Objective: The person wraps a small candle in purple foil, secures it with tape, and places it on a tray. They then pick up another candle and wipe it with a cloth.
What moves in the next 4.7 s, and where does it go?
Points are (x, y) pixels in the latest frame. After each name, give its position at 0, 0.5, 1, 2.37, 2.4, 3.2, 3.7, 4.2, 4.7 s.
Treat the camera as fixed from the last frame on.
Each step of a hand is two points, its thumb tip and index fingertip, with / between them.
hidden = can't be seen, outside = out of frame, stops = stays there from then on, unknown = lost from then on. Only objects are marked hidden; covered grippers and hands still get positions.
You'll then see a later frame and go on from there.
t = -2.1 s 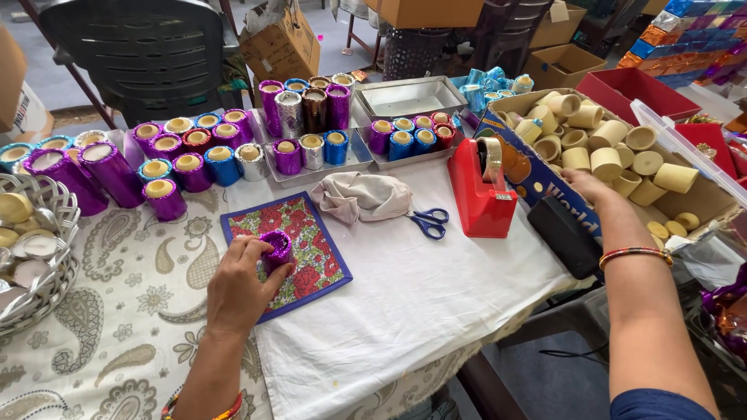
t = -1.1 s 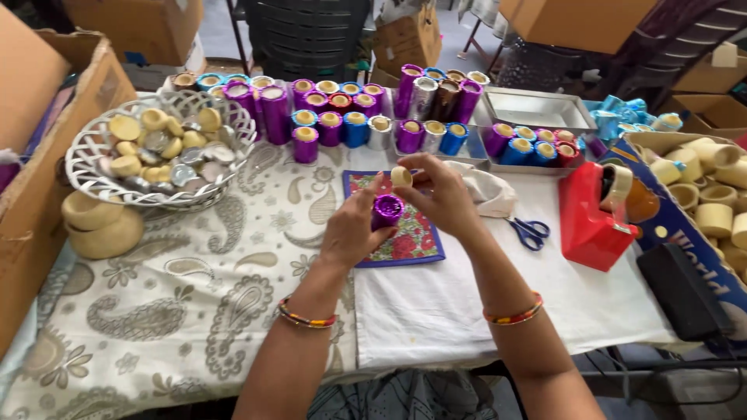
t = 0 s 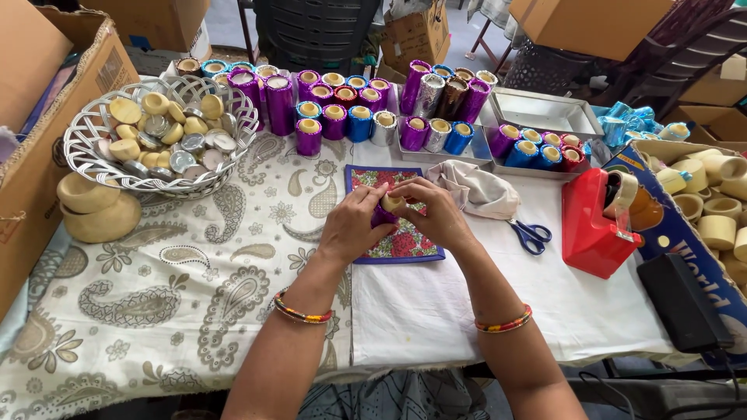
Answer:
left hand: (394, 229)/(386, 183) (396, 228)/(386, 184) (395, 225)/(384, 187) (395, 223)/(388, 181) (394, 222)/(388, 182) (394, 221)/(385, 186) (391, 221)/(386, 177) (394, 218)/(380, 192) (392, 217)/(380, 203)
right hand: (395, 213)/(392, 193) (395, 210)/(392, 199) (395, 218)/(393, 208) (392, 209)/(390, 199) stops

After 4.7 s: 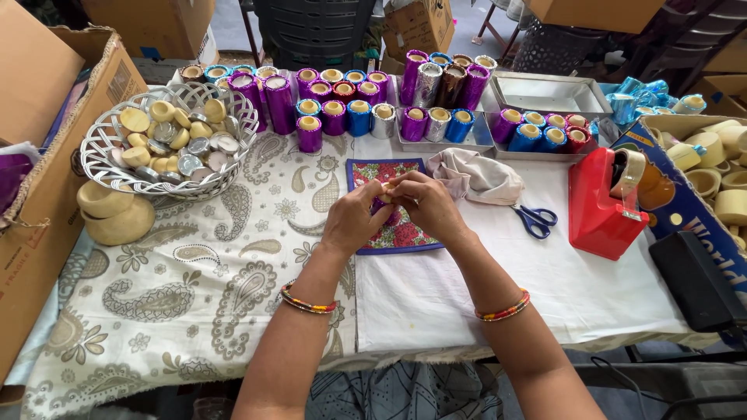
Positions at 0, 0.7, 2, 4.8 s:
purple foil-wrapped candle: (382, 204) (387, 200) (337, 126) (342, 125)
small cream wax cap: (388, 190) (389, 191) (329, 114) (343, 110)
left hand: (392, 207)/(380, 195) (394, 219)/(376, 162) (413, 227)/(398, 198) (415, 223)/(404, 188)
right hand: (394, 197)/(386, 191) (386, 218)/(397, 158) (337, 135)/(356, 94) unknown

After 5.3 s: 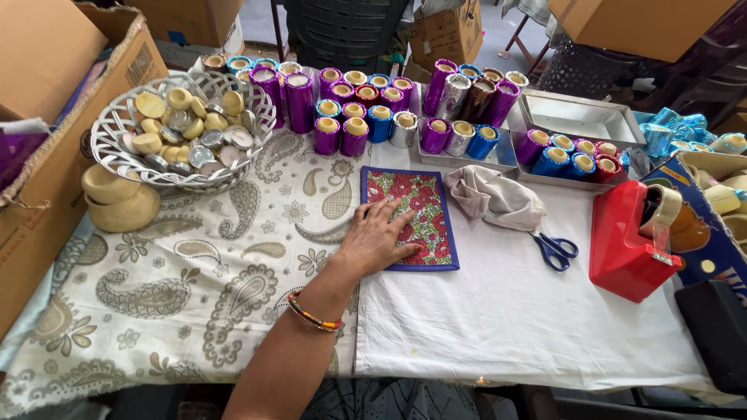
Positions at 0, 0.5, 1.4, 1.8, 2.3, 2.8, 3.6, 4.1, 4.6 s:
small cream wax cap: (355, 125) (355, 125) (355, 125) (353, 130) (360, 155) (366, 182) stops
small cream wax cap: hidden hidden (383, 196) (329, 172) (326, 166) (352, 123) (349, 127) stops
left hand: (420, 248)/(411, 210) (416, 249)/(409, 211) (383, 188)/(383, 175) (334, 172)/(333, 164) (330, 169)/(334, 169) (327, 173)/(333, 168) (329, 173)/(340, 171) stops

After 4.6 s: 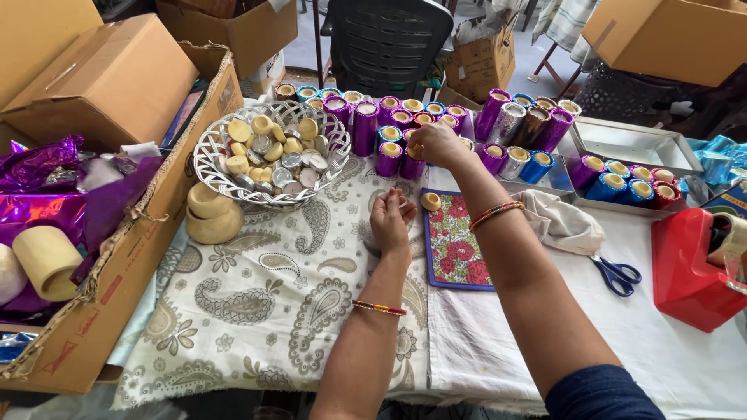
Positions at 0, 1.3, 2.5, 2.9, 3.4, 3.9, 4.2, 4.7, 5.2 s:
small cream wax cap: (414, 150) (416, 150) hidden (440, 152) stops
left hand: (391, 192)/(402, 192) (393, 190)/(403, 191) (396, 191)/(403, 191) (398, 192)/(405, 192) (384, 187)/(390, 186) (285, 194)/(291, 194) (283, 203)/(289, 205) (304, 203)/(309, 204) (378, 196)/(379, 192)
right hand: (417, 155)/(410, 147) (418, 160)/(408, 150) (405, 146)/(410, 143) (422, 168)/(422, 154) (553, 187)/(545, 181) outside (733, 233)/outside (701, 189)/(684, 169) outside

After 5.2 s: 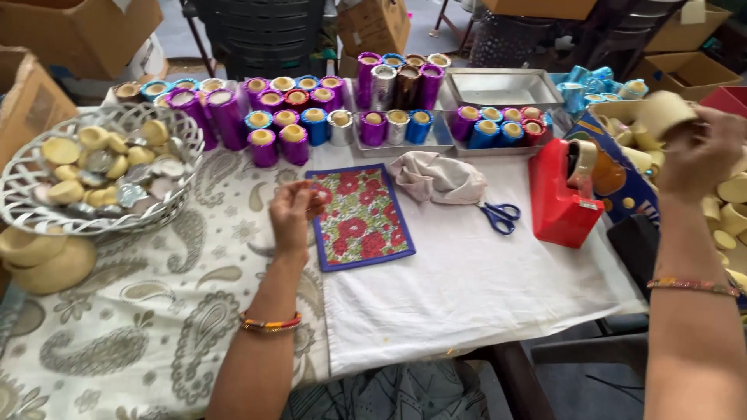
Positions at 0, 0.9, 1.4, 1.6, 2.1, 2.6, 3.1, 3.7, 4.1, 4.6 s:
cream unwrapped cylindrical candle: (666, 115) (370, 184) (384, 185) (396, 197) (389, 188) (372, 189) (375, 189) (378, 189) (381, 189) (373, 189)
pale pink wiping cloth: (438, 178) (392, 203) (398, 212) (407, 221) (407, 207) (387, 193) (389, 194) (390, 205) (404, 212) (397, 213)
left hand: (307, 187)/(309, 183) (369, 182)/(368, 171) (389, 191)/(378, 174) (396, 193)/(388, 179) (384, 191)/(383, 197) (367, 186)/(367, 197) (372, 188)/(374, 195) (367, 186)/(371, 197) (375, 187)/(379, 193) (366, 185)/(370, 196)
right hand: (681, 136)/(680, 126) (397, 193)/(402, 180) (403, 186)/(402, 170) (416, 177)/(405, 165) (409, 189)/(412, 168) (382, 215)/(384, 189) (384, 211)/(387, 185) (381, 210)/(388, 179) (387, 205)/(395, 178) (383, 209)/(390, 183)

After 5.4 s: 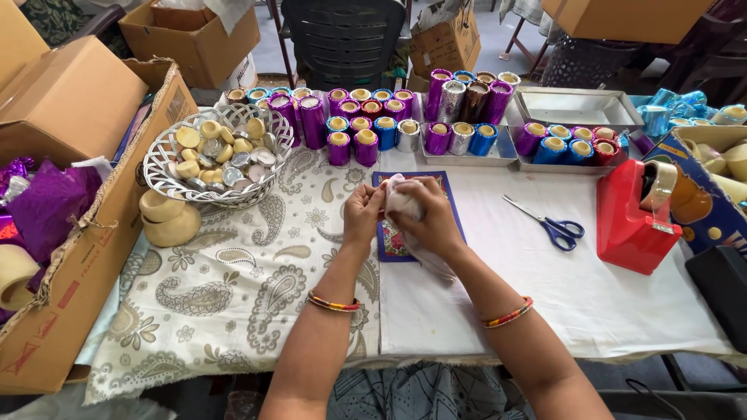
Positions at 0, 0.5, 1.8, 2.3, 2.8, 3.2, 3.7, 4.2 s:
left hand: (381, 187)/(383, 197) (382, 187)/(379, 198) (381, 184)/(378, 197) (385, 185)/(382, 193) (374, 182)/(386, 184) (389, 190)/(384, 179) (384, 190)/(385, 183) (362, 181)/(371, 180)
right hand: (393, 213)/(401, 184) (392, 214)/(399, 186) (390, 218)/(397, 189) (394, 215)/(403, 185) (387, 224)/(387, 196) (397, 206)/(400, 181) (409, 209)/(401, 188) (398, 215)/(393, 200)

